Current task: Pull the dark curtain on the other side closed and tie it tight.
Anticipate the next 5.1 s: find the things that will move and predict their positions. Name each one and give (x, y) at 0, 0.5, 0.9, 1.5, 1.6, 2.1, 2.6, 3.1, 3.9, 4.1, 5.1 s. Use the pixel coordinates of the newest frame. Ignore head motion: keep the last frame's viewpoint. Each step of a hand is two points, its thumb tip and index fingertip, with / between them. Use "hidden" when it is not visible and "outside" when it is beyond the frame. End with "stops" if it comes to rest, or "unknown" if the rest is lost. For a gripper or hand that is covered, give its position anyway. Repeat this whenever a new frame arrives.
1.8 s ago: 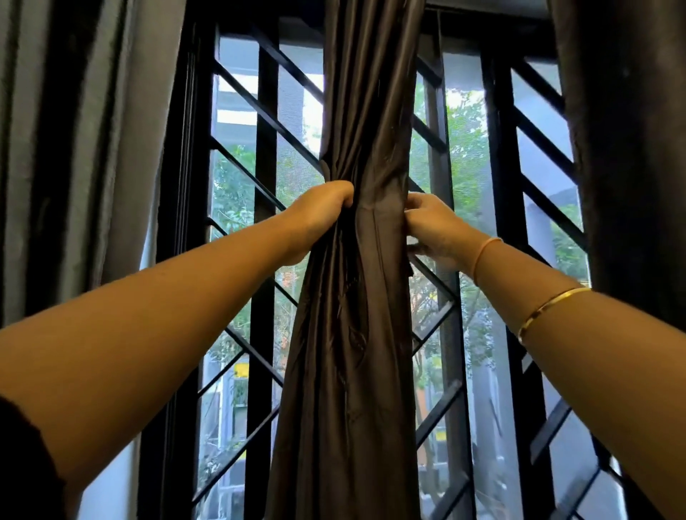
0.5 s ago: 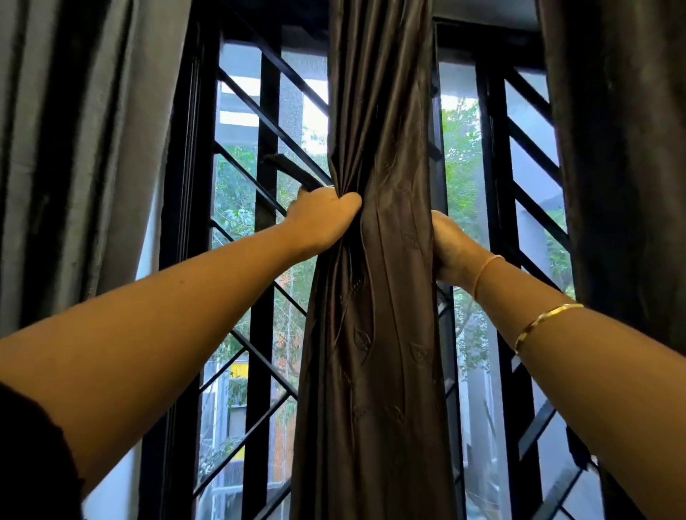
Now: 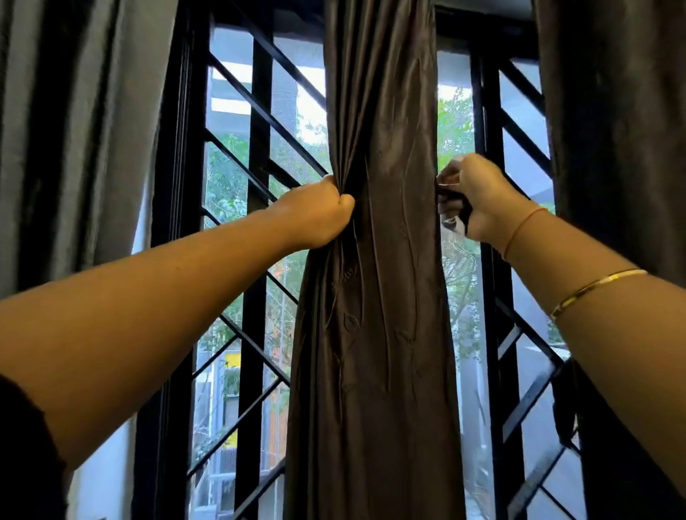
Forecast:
dark brown curtain: (386, 268) (400, 271) (397, 281) (399, 286) (398, 284) (364, 265) (368, 284) (389, 292) (383, 283) (380, 281) (380, 263)
dark fabric curtain tieback: (450, 195) (303, 184) (413, 203) (413, 179) (410, 173) (341, 185) (355, 216) (392, 215) (387, 206) (384, 196) (381, 181)
left hand: (350, 194)/(339, 208) (386, 186)/(369, 189) (405, 180)/(378, 171) (409, 188)/(380, 175) (400, 189)/(378, 177) (323, 192)/(315, 205) (357, 183)/(382, 201) (376, 182)/(414, 195) (381, 198)/(404, 188) (375, 190)/(401, 189) (397, 169)/(386, 189)
right hand: (441, 176)/(444, 179) (421, 174)/(446, 178) (419, 189)/(427, 179) (422, 144)/(420, 139) (409, 125)/(401, 126) (390, 176)/(355, 161) (378, 173)/(372, 169) (389, 212)/(407, 205) (401, 181)/(403, 184) (371, 197)/(392, 190) (407, 184)/(397, 172)

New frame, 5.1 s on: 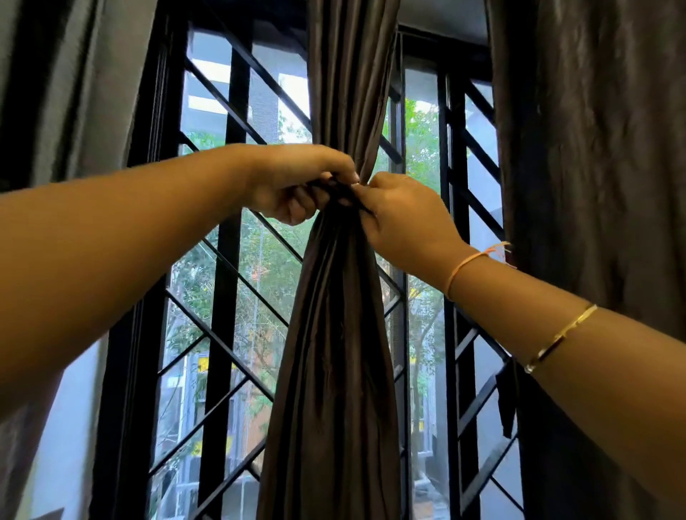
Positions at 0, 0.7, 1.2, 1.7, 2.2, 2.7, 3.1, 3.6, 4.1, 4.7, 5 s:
dark brown curtain: (339, 268) (334, 267) (340, 270) (333, 272) (332, 279) (334, 255) (326, 270) (320, 267) stops
dark brown curtain: (600, 241) (600, 241) (600, 241) (600, 241) (600, 241) (600, 241) (600, 241) (600, 241) (600, 241) (600, 241) outside
dark fabric curtain tieback: (341, 193) (346, 197) (354, 197) (344, 198) (346, 207) (337, 181) (332, 204) stops
left hand: (355, 184)/(344, 201) (341, 184)/(325, 185) (341, 200)/(333, 173) (339, 209)/(328, 180) (344, 213)/(335, 191) (305, 184)/(284, 178) (306, 208)/(284, 215) (376, 245)/(382, 228) (553, 268)/(530, 253) (589, 298)/(560, 238) (576, 290)/(600, 225)
right hand: (364, 198)/(356, 186) (352, 173)/(363, 199) (348, 182)/(357, 186) (362, 181)/(365, 173) (347, 193)/(354, 195) (384, 168)/(389, 169) (365, 207)/(376, 210) (405, 239)/(406, 222) (577, 237)/(576, 236) (627, 289)/(666, 245) (650, 275)/(644, 270)

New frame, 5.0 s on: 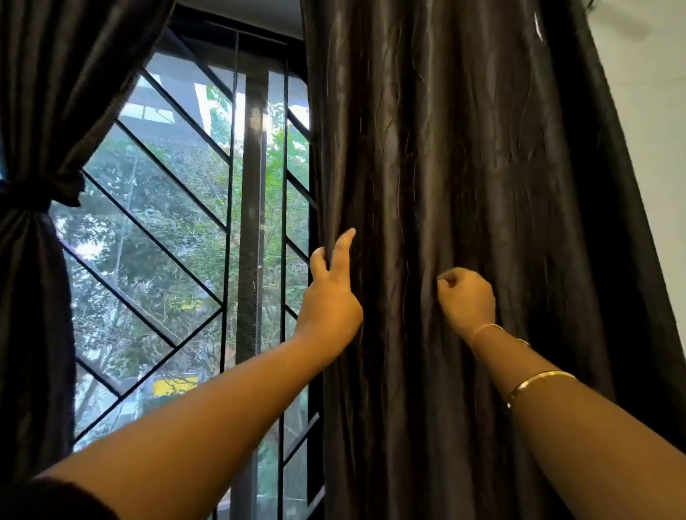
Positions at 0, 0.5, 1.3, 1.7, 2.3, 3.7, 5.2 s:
dark brown curtain: (472, 263) (440, 233) (398, 235) (450, 266) (495, 294) (516, 280) (451, 245)
left hand: (343, 295)/(353, 225) (314, 266)/(316, 238) (242, 260)/(256, 236) (303, 309)/(311, 307) (369, 334)/(352, 286) (382, 332)/(354, 280) (352, 305)/(358, 285)
right hand: (442, 278)/(445, 273) (417, 279)/(418, 271) (287, 267)/(292, 263) (363, 279)/(367, 277) (362, 301)/(366, 304) (447, 259)/(503, 251) (400, 237)/(401, 239)

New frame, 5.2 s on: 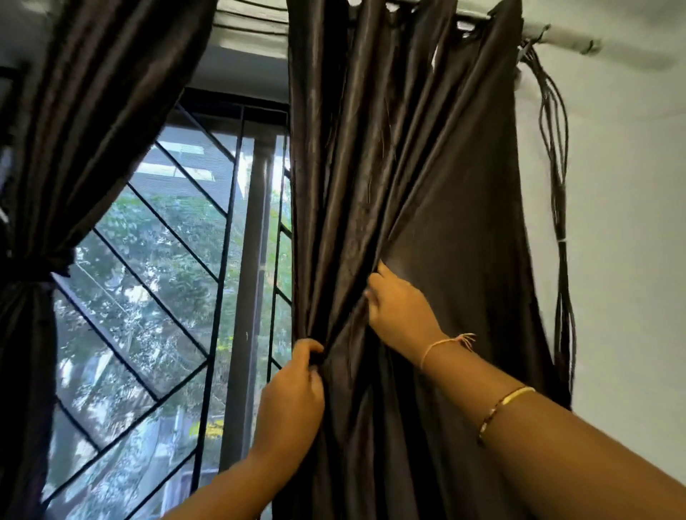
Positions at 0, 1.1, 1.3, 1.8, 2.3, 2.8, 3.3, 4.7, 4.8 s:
dark brown curtain: (413, 300) (374, 352) (373, 361) (381, 382) (381, 363) (347, 351) (252, 330) (334, 369) (336, 373)
left hand: (314, 364)/(322, 343) (296, 376)/(305, 371) (307, 396)/(315, 382) (330, 462)/(335, 439) (287, 441)/(274, 450) (266, 434)/(261, 403) (204, 416)/(199, 382) (344, 442)/(337, 458) (343, 444)/(343, 453)
right hand: (369, 290)/(372, 292) (336, 351)/(341, 351) (323, 384)/(336, 404) (311, 428)/(324, 457) (423, 366)/(461, 332) (393, 372)/(403, 378) (211, 363)/(215, 352) (345, 415)/(339, 424) (341, 409)/(332, 415)

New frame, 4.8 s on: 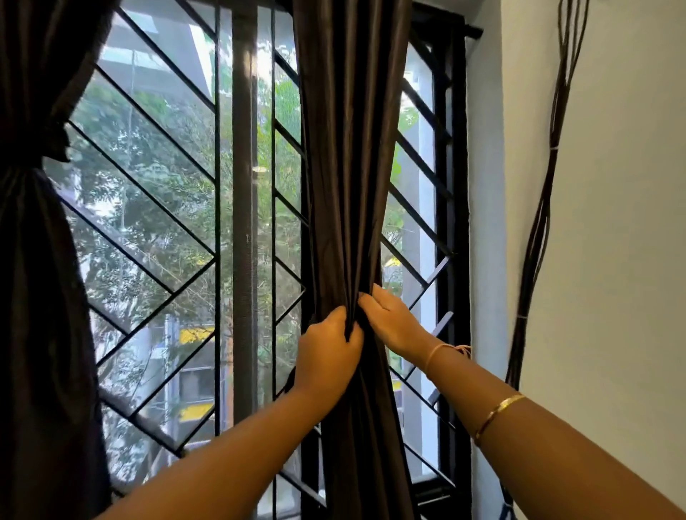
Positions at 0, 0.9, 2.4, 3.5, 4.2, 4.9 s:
dark brown curtain: (348, 263) (353, 285) (358, 289) (345, 283) (335, 287) (335, 284)
dark fabric curtain tieback: (289, 381) (301, 335) (365, 335) (379, 320) (328, 350) (325, 351)
left hand: (356, 317)/(355, 324) (315, 345)/(285, 325) (361, 338)/(343, 327) (339, 334)/(326, 319) (329, 334)/(328, 348) (322, 334)/(339, 339)
right hand: (353, 291)/(344, 297) (373, 318)/(376, 333) (388, 324)/(376, 324) (389, 301)/(401, 331) (335, 337)/(340, 348) (342, 339)/(348, 345)

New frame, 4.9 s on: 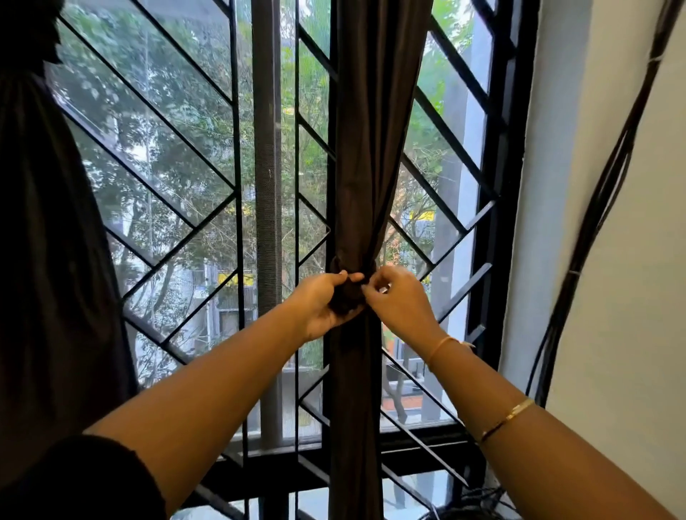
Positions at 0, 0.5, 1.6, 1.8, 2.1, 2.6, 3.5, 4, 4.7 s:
dark brown curtain: (361, 220) (363, 215) (356, 220) (358, 223) (358, 217) (365, 211) (367, 214) (375, 216) (391, 224)
dark fabric curtain tieback: (348, 294) (352, 285) (354, 281) (355, 281) (356, 275) (354, 271) (359, 263) (367, 266) (384, 270)
left hand: (345, 274)/(363, 280) (357, 256)/(371, 276) (344, 290)/(342, 287) (367, 297)/(352, 288) (350, 285)/(346, 273) (361, 270)/(343, 264) (363, 269)/(355, 251) (367, 271)/(353, 252) (353, 280)/(342, 279)
right hand: (367, 281)/(373, 287) (367, 283)/(364, 280) (357, 304)/(362, 307) (360, 301)/(368, 306) (377, 270)/(364, 257) (352, 246)/(358, 254) (370, 266)/(361, 235) (380, 255)/(386, 263) (426, 259)/(430, 267)

